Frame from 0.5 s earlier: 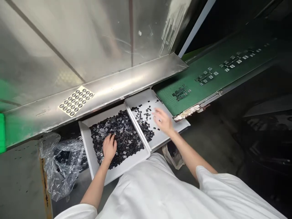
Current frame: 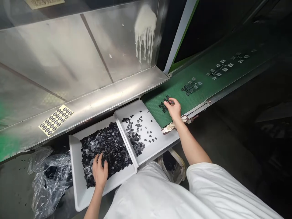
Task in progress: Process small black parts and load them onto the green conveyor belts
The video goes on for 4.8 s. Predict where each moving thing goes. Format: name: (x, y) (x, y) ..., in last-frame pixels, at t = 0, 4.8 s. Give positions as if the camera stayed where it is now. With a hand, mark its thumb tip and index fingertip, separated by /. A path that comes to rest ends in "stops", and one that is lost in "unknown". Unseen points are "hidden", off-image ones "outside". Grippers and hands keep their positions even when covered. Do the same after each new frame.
left hand: (105, 160)/(102, 153) (97, 166)/(98, 166)
right hand: (165, 100)/(169, 99) (177, 89)/(177, 86)

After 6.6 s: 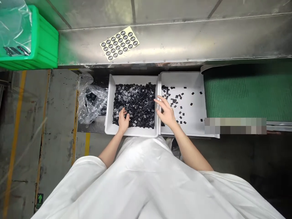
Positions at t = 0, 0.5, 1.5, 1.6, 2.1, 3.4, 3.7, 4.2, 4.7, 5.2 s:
handful of small black parts: (166, 114) (166, 114) (162, 113) (161, 107) (167, 94) hidden hidden hidden hidden hidden
handful of small black parts: hidden hidden hidden hidden hidden (161, 116) (160, 105) (154, 87) hidden hidden
left hand: (128, 113)/(125, 107) (123, 123)/(122, 119) (141, 128)/(142, 127) (141, 129)/(141, 128) (140, 127)/(140, 126) (129, 126)/(130, 126) stops
right hand: (159, 106)/(156, 100) (180, 100)/(182, 96) (158, 116)/(156, 111) (158, 110)/(157, 105) (161, 94)/(161, 92) (159, 119)/(157, 113) (159, 104)/(159, 104) (156, 88)/(152, 88) (185, 110)/(189, 105) (168, 110)/(168, 102)

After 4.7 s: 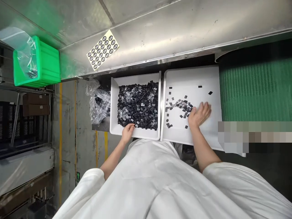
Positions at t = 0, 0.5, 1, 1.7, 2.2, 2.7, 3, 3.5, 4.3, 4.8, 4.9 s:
handful of small black parts: (183, 107) (183, 107) (169, 110) (168, 109) (173, 103) (181, 104) (177, 106) (142, 107) hidden hidden hidden
left hand: (133, 126)/(134, 125) (133, 126)/(135, 125) (166, 138)/(169, 128) (169, 137)/(166, 131) (169, 137)/(165, 132) (170, 137)/(167, 131) (169, 133)/(171, 128) (132, 120)/(131, 114) (138, 108)/(135, 99) (130, 113)/(131, 106) (128, 112)/(126, 104)
right hand: (197, 109)/(203, 102) (174, 110)/(174, 101) (164, 116)/(165, 103) (164, 112)/(162, 104) (164, 101)/(164, 102) (177, 95)/(178, 100) (180, 92)/(180, 99) (149, 103)/(149, 100) (145, 107)/(147, 104) (142, 115)/(143, 113) (145, 110)/(147, 108)

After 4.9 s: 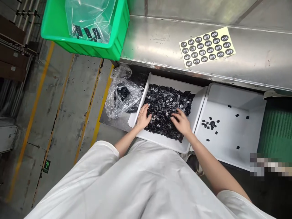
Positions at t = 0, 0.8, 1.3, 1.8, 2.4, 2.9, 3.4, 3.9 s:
left hand: (152, 114)/(151, 105) (161, 119)/(162, 114) (157, 123)/(157, 114) (146, 116)/(142, 112) (150, 112)/(151, 107) (160, 107)/(161, 101) (150, 128)/(150, 121) (152, 107)/(153, 102)
right hand: (171, 117)/(170, 115) (163, 118)/(160, 113) (166, 118)/(164, 113) (170, 111)/(172, 107) (167, 121)/(161, 118) (165, 124)/(159, 120) (172, 123)/(168, 118) (164, 125)/(157, 119)

